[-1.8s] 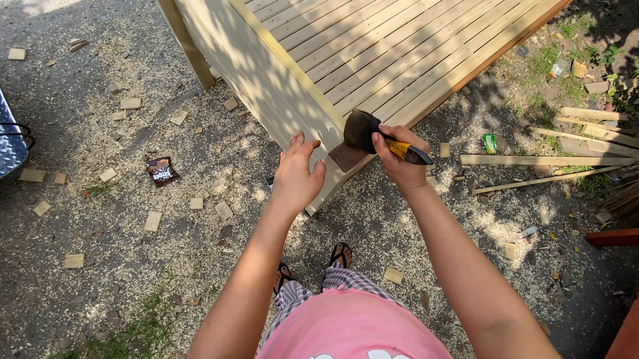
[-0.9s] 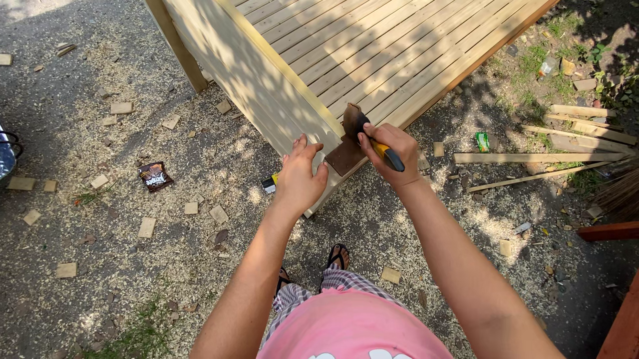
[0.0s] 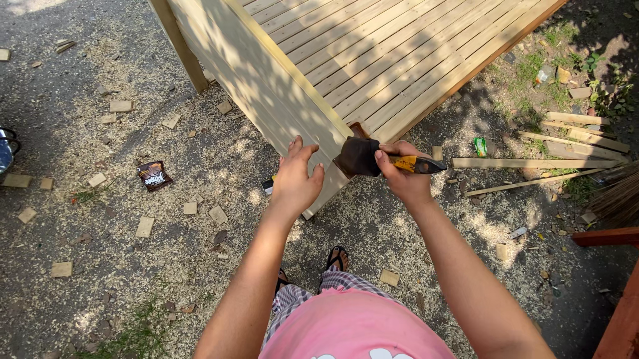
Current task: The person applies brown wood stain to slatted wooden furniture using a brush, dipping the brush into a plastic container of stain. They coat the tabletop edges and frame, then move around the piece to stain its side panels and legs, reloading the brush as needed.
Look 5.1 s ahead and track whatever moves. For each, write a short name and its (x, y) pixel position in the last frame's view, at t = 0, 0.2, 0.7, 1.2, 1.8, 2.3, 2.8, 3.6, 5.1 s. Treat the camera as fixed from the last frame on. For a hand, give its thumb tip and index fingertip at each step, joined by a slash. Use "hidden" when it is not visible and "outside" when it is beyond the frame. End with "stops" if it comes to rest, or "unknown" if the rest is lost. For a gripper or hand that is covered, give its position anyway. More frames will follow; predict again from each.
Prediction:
paintbrush with yellow and black handle: (387, 161) (387, 161) (372, 164) (375, 157) (393, 163) (382, 175) (360, 150) (358, 162) (404, 154)
right hand: (377, 151)/(380, 149) (372, 156)/(377, 151) (358, 162)/(363, 158) (364, 151)/(368, 146) (381, 157)/(384, 153) (374, 165)/(379, 160) (348, 144)/(353, 136) (348, 162)/(349, 151) (398, 144)/(399, 143)

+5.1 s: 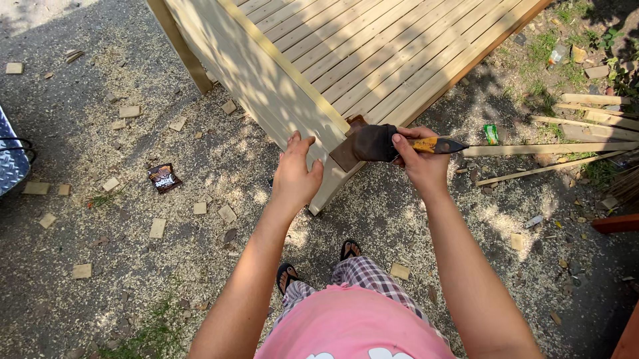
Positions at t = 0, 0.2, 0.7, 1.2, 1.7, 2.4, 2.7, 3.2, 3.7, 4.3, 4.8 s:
paintbrush with yellow and black handle: (405, 145) (405, 139) (385, 119) (325, 71) (348, 106) (339, 83) (360, 108) (362, 124) (292, 50) (324, 73) (301, 52)
left hand: (316, 162)/(311, 137) (321, 151)/(313, 127) (317, 135)/(298, 116) (296, 169)/(276, 154) (298, 153)/(278, 139) (302, 160)/(282, 146) (302, 163)/(282, 150) (303, 166)/(284, 153) (277, 144)/(259, 129) (233, 123)/(220, 103) (209, 80)/(196, 60)
right hand: (399, 135)/(400, 134) (397, 131)/(398, 131) (370, 123)/(365, 111) (310, 86)/(302, 62) (333, 113)/(325, 97) (323, 94)/(319, 78) (344, 116)/(337, 99) (346, 131)/(336, 116) (276, 55)/(273, 44) (313, 75)/(307, 66) (291, 55)/(286, 47)

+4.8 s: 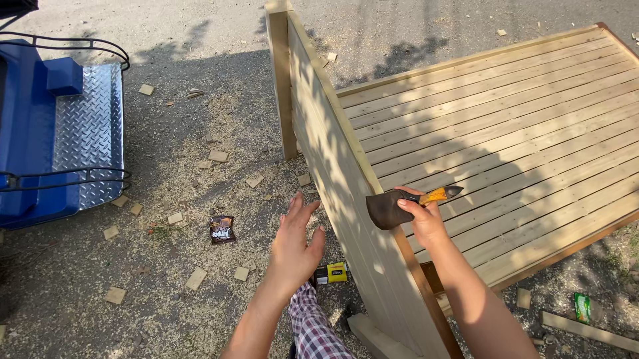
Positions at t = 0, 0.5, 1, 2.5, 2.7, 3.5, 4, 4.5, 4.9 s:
paintbrush with yellow and black handle: (412, 202) (359, 94) (349, 80) (353, 95) (348, 89) (324, 39) (346, 74) (339, 57) (300, 25)
left hand: (319, 229)/(313, 201) (292, 144)/(289, 123) (274, 149)/(271, 132) (299, 152)/(299, 133) (296, 137)/(295, 118) (275, 66)/(275, 52) (278, 47)/(279, 37) (272, 40)/(272, 25) (258, 31)/(254, 12)
right hand: (401, 203)/(397, 189) (345, 89)/(343, 84) (332, 74)/(329, 69) (336, 87)/(337, 79) (334, 84)/(332, 77) (314, 31)/(314, 28) (333, 73)/(334, 71) (329, 56)/(328, 53) (285, 29)/(286, 25)

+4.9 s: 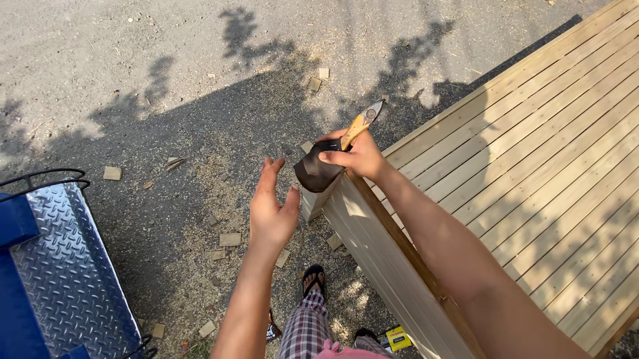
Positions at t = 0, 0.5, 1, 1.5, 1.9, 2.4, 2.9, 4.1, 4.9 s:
paintbrush with yellow and black handle: (339, 146) (580, 226) outside outside outside outside outside outside outside
clear plastic stain container: hidden outside outside outside outside outside outside (497, 324) (429, 264)
left hand: (294, 187)/(279, 156) (369, 184)/(366, 154) outside outside (529, 345)/(527, 330) (525, 347)/(532, 339) (583, 335)/(591, 315) (445, 293)/(443, 299) (382, 265)/(392, 263)
right hand: (323, 159)/(318, 144) (549, 212)/(556, 205) outside outside outside outside outside outside outside

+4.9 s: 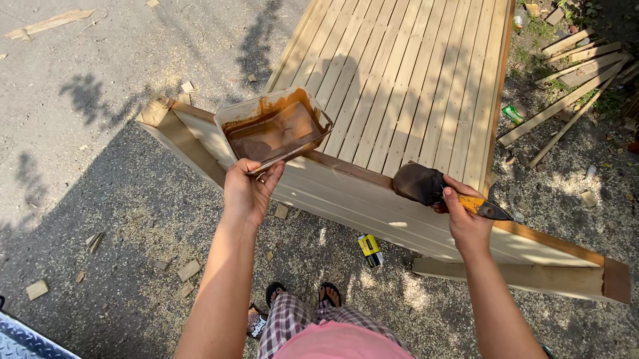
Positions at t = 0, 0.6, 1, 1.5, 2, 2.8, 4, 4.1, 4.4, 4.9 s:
paintbrush with yellow and black handle: (449, 195) (266, 130) (356, 178) (233, 113) (282, 135) (176, 80) (227, 101) (221, 103) (219, 101) (196, 130)
clear plastic stain container: (273, 131) (189, 91) (166, 81) (134, 75) (93, 80) (106, 94) (98, 100) (97, 99) (88, 100) (89, 105)
left hand: (255, 161)/(264, 156) (180, 123)/(187, 124) (158, 112)/(169, 112) (127, 111)/(140, 107) (94, 118)/(108, 113) (113, 129)/(105, 125) (104, 134)/(96, 132) (104, 133)/(96, 133) (96, 134)/(91, 134) (97, 139)/(90, 138)
right hand: (447, 188)/(444, 177) (253, 117)/(258, 106) (354, 168)/(360, 160) (227, 101)/(233, 95) (275, 123)/(282, 117) (166, 76)/(171, 64) (213, 97)/(218, 91) (211, 99)/(216, 92) (209, 98)/(211, 90) (196, 132)/(183, 116)

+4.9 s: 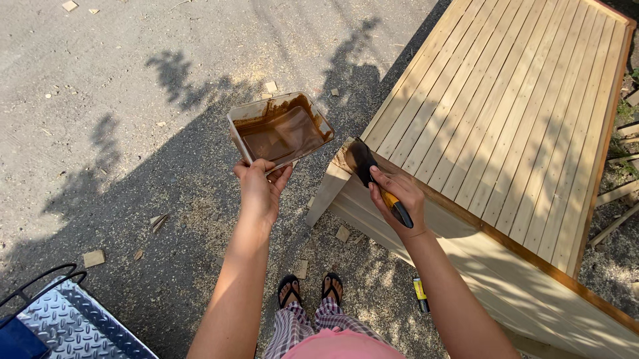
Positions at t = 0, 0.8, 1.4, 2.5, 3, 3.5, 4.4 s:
paintbrush with yellow and black handle: (377, 182) (376, 132) (396, 135) (394, 153) (385, 164) (384, 156) (384, 171)
clear plastic stain container: (280, 132) (293, 132) stops
left hand: (269, 163)/(254, 156) (279, 162)/(264, 154) stops
right hand: (372, 182)/(372, 166) (368, 134)/(372, 117) (389, 130)/(391, 118) (391, 146)/(394, 136) (377, 168)/(380, 152) (375, 161)/(378, 145) (379, 172)/(383, 157)

